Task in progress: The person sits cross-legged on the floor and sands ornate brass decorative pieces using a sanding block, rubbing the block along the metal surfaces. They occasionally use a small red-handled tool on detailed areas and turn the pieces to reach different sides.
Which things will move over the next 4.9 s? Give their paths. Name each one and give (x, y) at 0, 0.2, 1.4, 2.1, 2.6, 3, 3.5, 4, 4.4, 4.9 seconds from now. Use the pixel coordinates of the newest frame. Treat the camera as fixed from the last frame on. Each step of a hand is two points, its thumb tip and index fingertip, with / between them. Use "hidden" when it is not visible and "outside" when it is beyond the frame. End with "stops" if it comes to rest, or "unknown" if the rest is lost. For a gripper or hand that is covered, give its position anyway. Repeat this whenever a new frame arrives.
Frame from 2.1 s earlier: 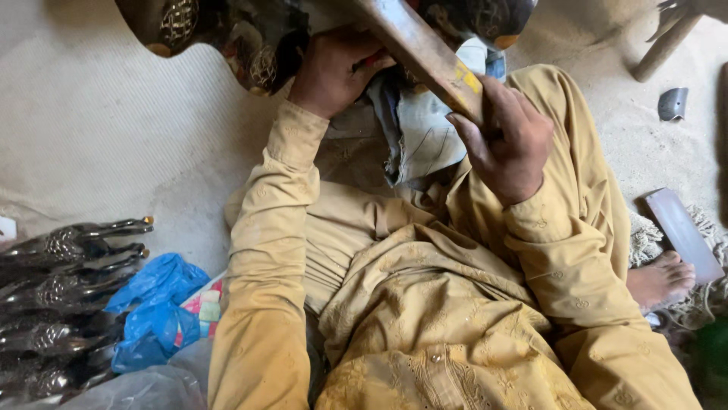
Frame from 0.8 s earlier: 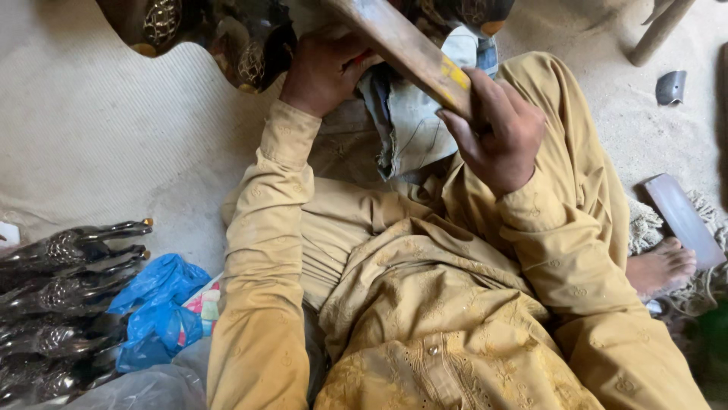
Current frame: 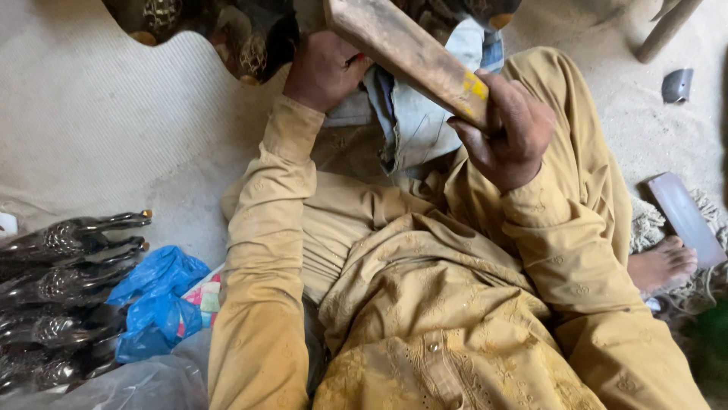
wooden block with yellow mark: (419, 63) (403, 55) (618, 120) hidden hidden hidden hidden hidden hidden (569, 119)
small red-handled chisel: (355, 59) (354, 62) (102, 86) (147, 25) (205, 45) (242, 57) (249, 94) (328, 61) (366, 11) (374, 27)
large dark scalloped ornate bowl: (298, 11) (298, 11) (298, 11) outside outside outside outside (305, 10) stops
left hand: (375, 56)/(372, 39) (373, 62)/(368, 50) (126, 75)/(135, 64) (205, 51)/(195, 17) (280, 83)/(278, 64) (274, 72)/(268, 54) (258, 93)/(264, 83) (346, 60)/(329, 53) (383, 19)/outside (388, 30)/(377, 1)
right hand: (442, 113)/(475, 68) (439, 113)/(467, 68) (618, 151)/(642, 147) (532, 17)/outside outside outside outside (590, 66)/(599, 57) (607, 130)/(599, 133) (544, 153)/(600, 116)

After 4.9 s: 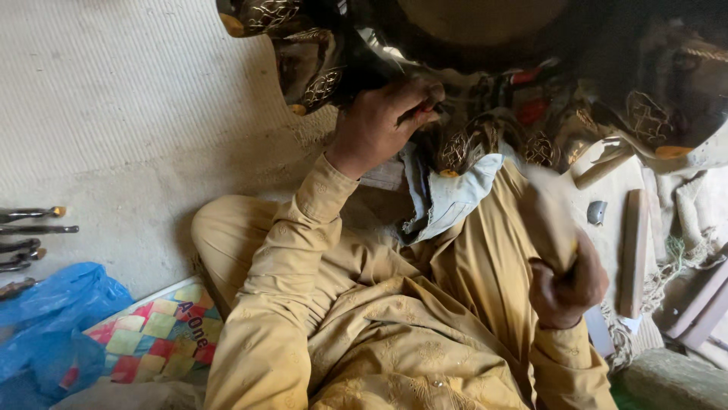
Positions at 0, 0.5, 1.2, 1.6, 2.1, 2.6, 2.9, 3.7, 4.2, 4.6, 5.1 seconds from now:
wooden block with yellow mark: (552, 228) (495, 114) (490, 118) (474, 131) (475, 132) (452, 128) (451, 127) (456, 126) (482, 131) (554, 133) (500, 113)
small red-handled chisel: (423, 108) hidden hidden hidden hidden hidden hidden hidden (407, 131) (414, 102) (412, 112)
left hand: (434, 115)/(436, 90) (442, 111)/(446, 82) (441, 107)/(439, 90) (442, 121)/(443, 106) (438, 125)/(433, 108) (434, 133)/(436, 119) (434, 134)/(434, 120) (429, 136)/(435, 110) (430, 133)/(426, 124) (436, 101)/(416, 93) (442, 108)/(425, 100)
right hand: (529, 251)/(574, 232) (518, 179)/(558, 143) (492, 166)/(541, 135) (482, 182)/(529, 150) (481, 179)/(525, 152) (467, 189)/(508, 155) (471, 189)/(514, 156) (471, 189)/(514, 155) (487, 189)/(524, 169) (545, 213)/(565, 184) (537, 196)/(586, 153)

